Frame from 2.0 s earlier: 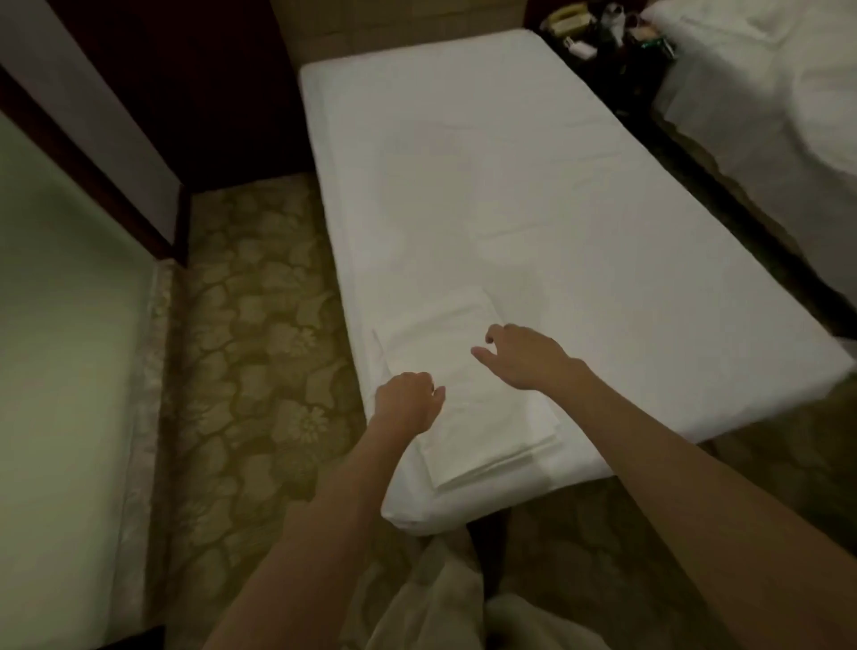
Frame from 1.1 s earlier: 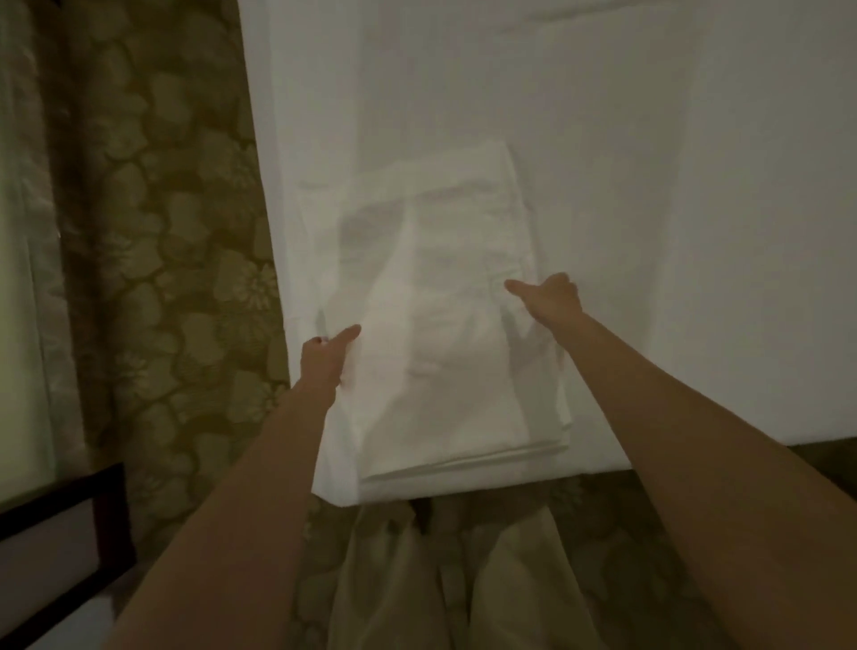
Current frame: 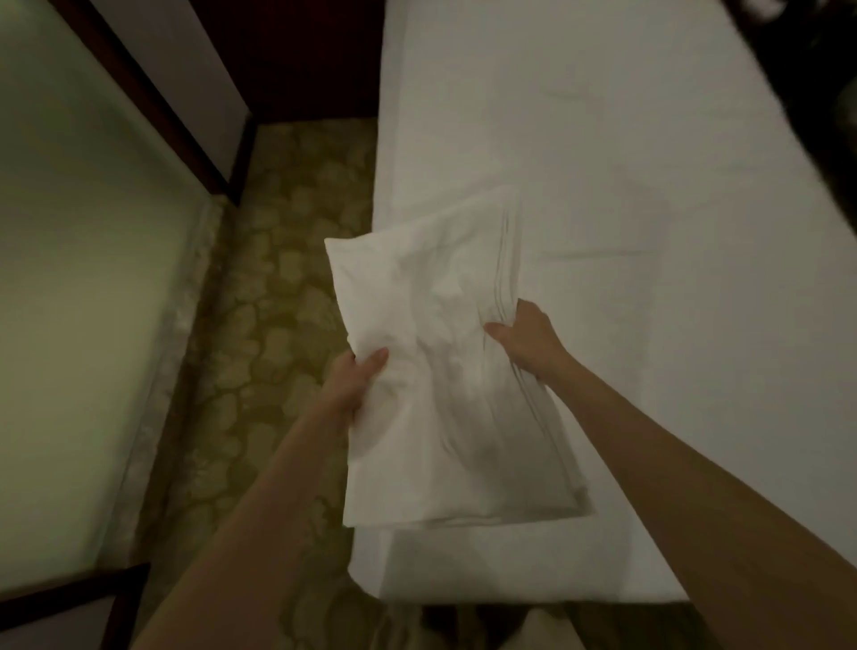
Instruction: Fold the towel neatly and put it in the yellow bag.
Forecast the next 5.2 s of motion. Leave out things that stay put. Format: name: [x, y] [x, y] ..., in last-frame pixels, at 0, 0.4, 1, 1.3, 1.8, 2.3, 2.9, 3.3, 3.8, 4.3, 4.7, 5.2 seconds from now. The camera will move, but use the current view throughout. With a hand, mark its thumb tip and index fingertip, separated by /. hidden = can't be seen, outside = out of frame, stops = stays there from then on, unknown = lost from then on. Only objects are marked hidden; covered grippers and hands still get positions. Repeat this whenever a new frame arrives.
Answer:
folded white towel: [445, 373] [302, 309] outside outside hidden hidden hidden hidden hidden outside outside outside
left hand: [387, 350]/[385, 349] [129, 251]/[138, 232] outside unknown
right hand: [486, 323]/[493, 310] [362, 187]/[381, 171] outside unknown

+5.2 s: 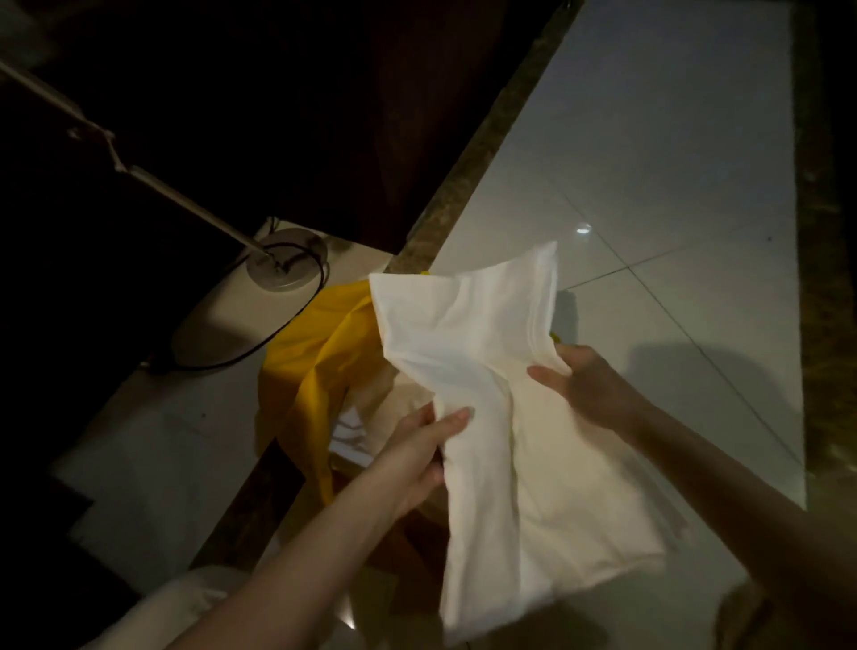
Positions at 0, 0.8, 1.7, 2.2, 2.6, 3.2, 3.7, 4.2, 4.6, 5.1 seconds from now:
folded white towel: [509, 436] [503, 463] [538, 458] [520, 490] [498, 441] [474, 457] [437, 428] [457, 418] [447, 413] [445, 419]
yellow drawstring bag: [341, 389] [341, 389] [341, 389] [341, 389] [421, 431] [419, 426] [435, 427] [444, 421] [438, 424] [438, 429]
left hand: [475, 415]/[477, 404] [442, 372]/[472, 399] [417, 337]/[477, 384] [384, 370]/[375, 354] [333, 347]/[334, 305] [338, 334]/[328, 298] [324, 336]/[319, 294] [346, 317]/[339, 278] [367, 323]/[353, 279] [385, 329]/[364, 282]
right hand: [530, 371]/[528, 369] [460, 386]/[445, 391] [530, 438]/[517, 403] [521, 499]/[496, 440] [500, 427]/[467, 389] [414, 402]/[424, 364] [391, 364]/[401, 344] [391, 372]/[417, 350] [383, 364]/[399, 352] [424, 370]/[437, 357]

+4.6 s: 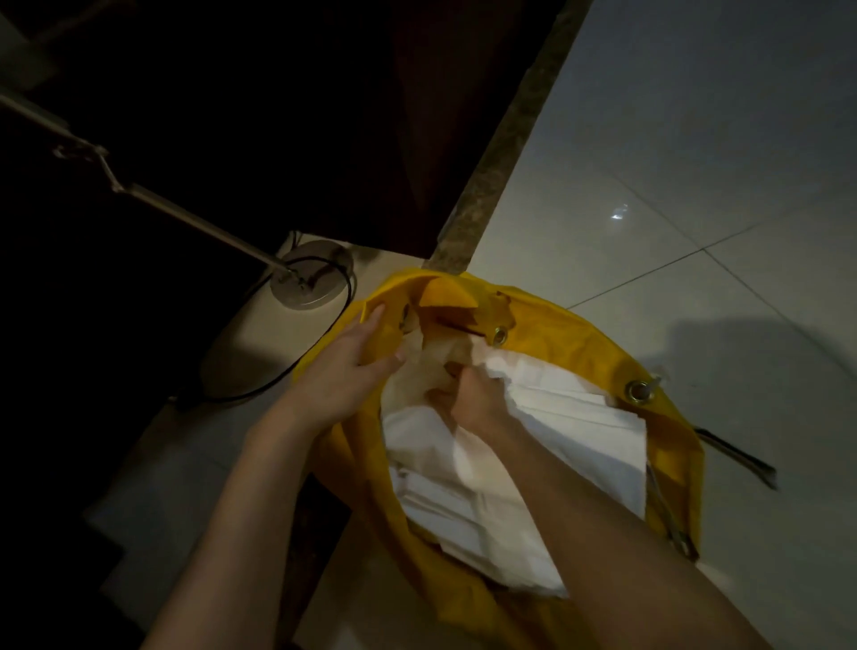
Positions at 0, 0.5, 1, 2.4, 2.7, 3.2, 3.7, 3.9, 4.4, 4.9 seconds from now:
folded white towel: [506, 442] [509, 452] [517, 447] [510, 445] [514, 448] [519, 451] [514, 454] [504, 451] [526, 438] [551, 444]
yellow drawstring bag: [498, 458] [502, 465] [494, 456] [494, 456] [494, 456] [494, 456] [474, 444] [472, 447] [525, 468] [535, 474]
left hand: [407, 345]/[385, 292] [430, 352]/[398, 294] [551, 376]/[538, 327] [463, 386]/[405, 357] [508, 445]/[469, 390] [512, 433]/[472, 386] [585, 498]/[544, 423] [586, 496]/[545, 421] [611, 466]/[549, 392] [653, 459]/[569, 389]
right hand: [426, 388]/[443, 372] [475, 392]/[488, 376] [547, 433]/[549, 409] [518, 437]/[514, 407] [524, 439]/[522, 405] [566, 457]/[560, 419] [645, 535]/[654, 566] [661, 527]/[670, 550] [757, 480]/[771, 505] [712, 467]/[755, 494]

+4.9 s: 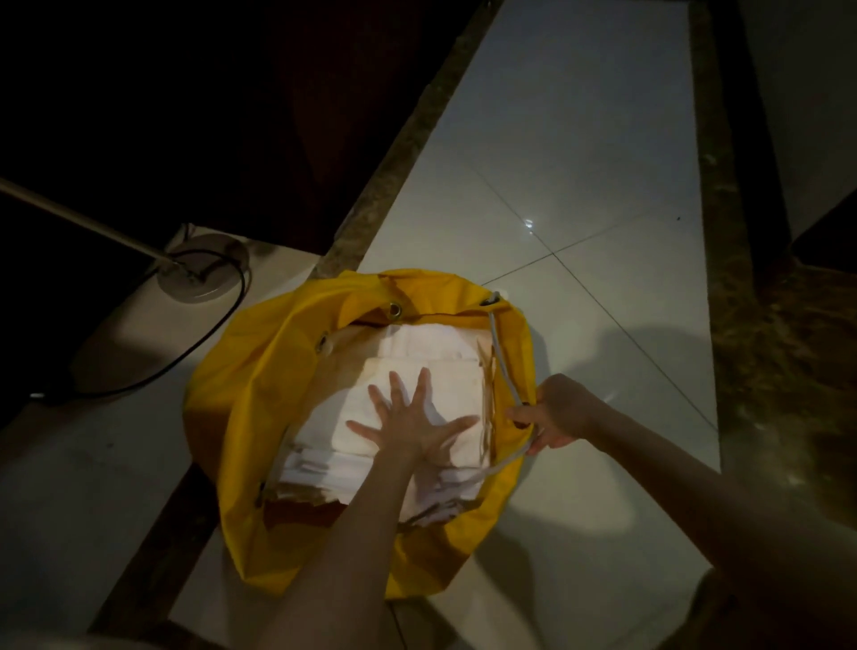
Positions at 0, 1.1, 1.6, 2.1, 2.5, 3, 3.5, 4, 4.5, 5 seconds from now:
folded white towel: [395, 409] [368, 408] [363, 415] [359, 438] stops
yellow drawstring bag: [368, 429] [352, 429] [349, 440] [363, 448] [372, 444] [395, 421] [399, 430] [403, 429] [396, 433] [374, 439]
left hand: [476, 416]/[422, 366] [430, 438]/[385, 373] [402, 447]/[354, 397] [303, 412]/[288, 351] [234, 371]/[240, 287] [217, 349]/[177, 258] [187, 395]/[177, 293] [188, 391]/[168, 290] [194, 372]/[158, 287] [311, 302]/[322, 307]
right hand: [503, 416]/[524, 431] [512, 396]/[519, 413] [484, 427]/[489, 433] [475, 381]/[520, 396] [471, 342]/[496, 301] [359, 325]/[375, 309] [256, 368]/[257, 314] [269, 363]/[274, 328] [280, 327]/[287, 357] [268, 244]/[256, 276]

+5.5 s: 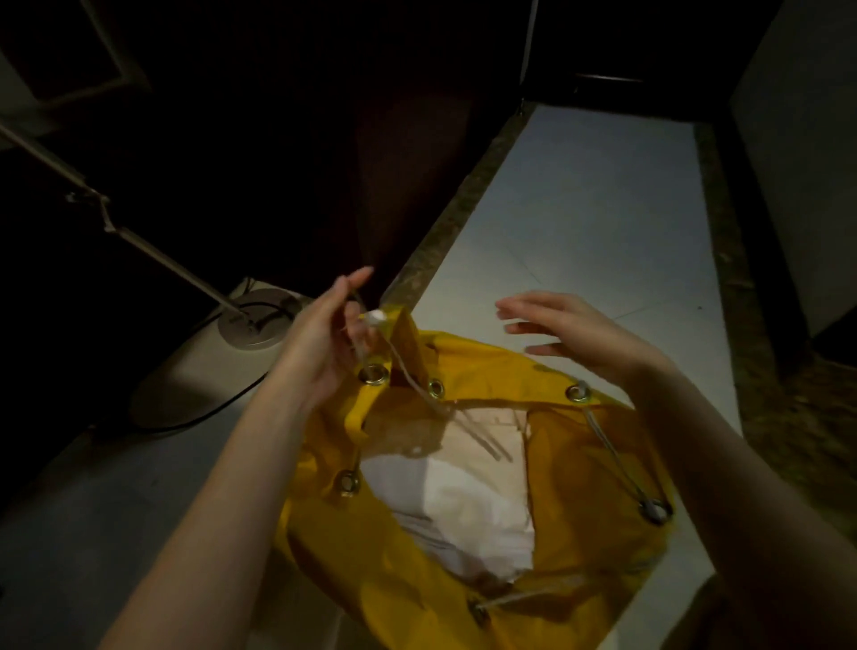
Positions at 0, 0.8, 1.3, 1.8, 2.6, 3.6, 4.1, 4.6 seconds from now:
yellow drawstring bag: [469, 496] [461, 493] [469, 494] [461, 496] [426, 498] [437, 520] [430, 520] [423, 501]
left hand: [348, 283]/[371, 271] [318, 299]/[309, 289] [309, 315]/[327, 309] [325, 338]/[293, 325] [337, 340]/[344, 359] [383, 264]/[402, 275] [428, 296]/[462, 335] [462, 389]/[460, 428]
right hand: [506, 304]/[492, 306] [549, 407]/[531, 366] [524, 366]/[529, 372] [548, 351]/[573, 387] [546, 378]/[546, 383] [400, 348]/[406, 342] [431, 270]/[449, 312] [460, 234]/[462, 261]

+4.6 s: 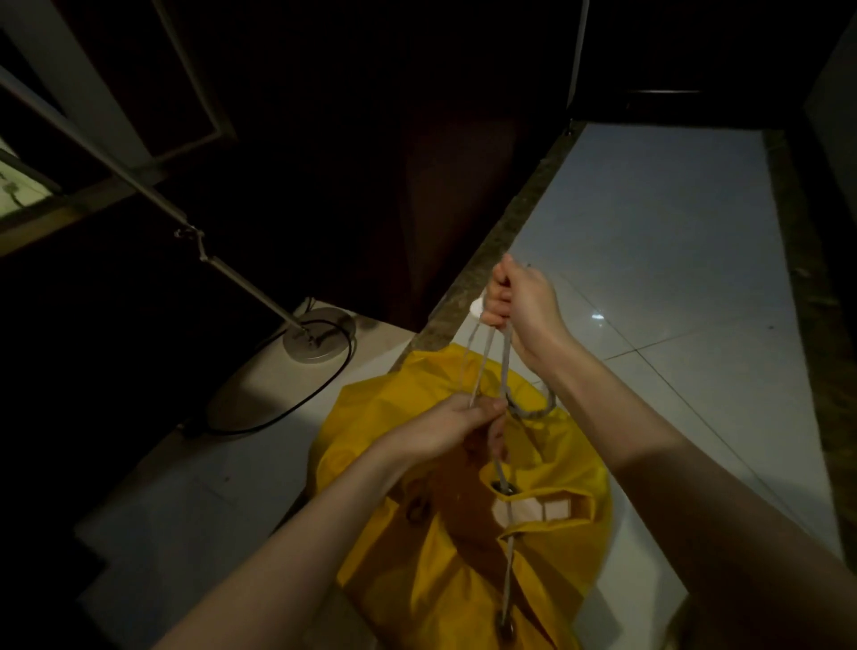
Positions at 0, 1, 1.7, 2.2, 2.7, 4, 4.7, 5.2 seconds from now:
yellow drawstring bag: [462, 503] [458, 493] [453, 490] [470, 473] [510, 528] [511, 511] [520, 491] [500, 511]
left hand: [501, 401]/[498, 436] [488, 381]/[497, 408] [468, 393]/[459, 416] [480, 277]/[464, 306] [510, 344]/[506, 373] [551, 442]/[569, 458] [584, 355]/[577, 426] [508, 380]/[499, 421]
right hand: [499, 257]/[500, 281] [470, 343]/[479, 383] [499, 486]/[505, 467] [527, 369]/[575, 410] [488, 430]/[481, 418] [509, 320]/[540, 341] [532, 216]/[584, 232] [522, 333]/[528, 367]

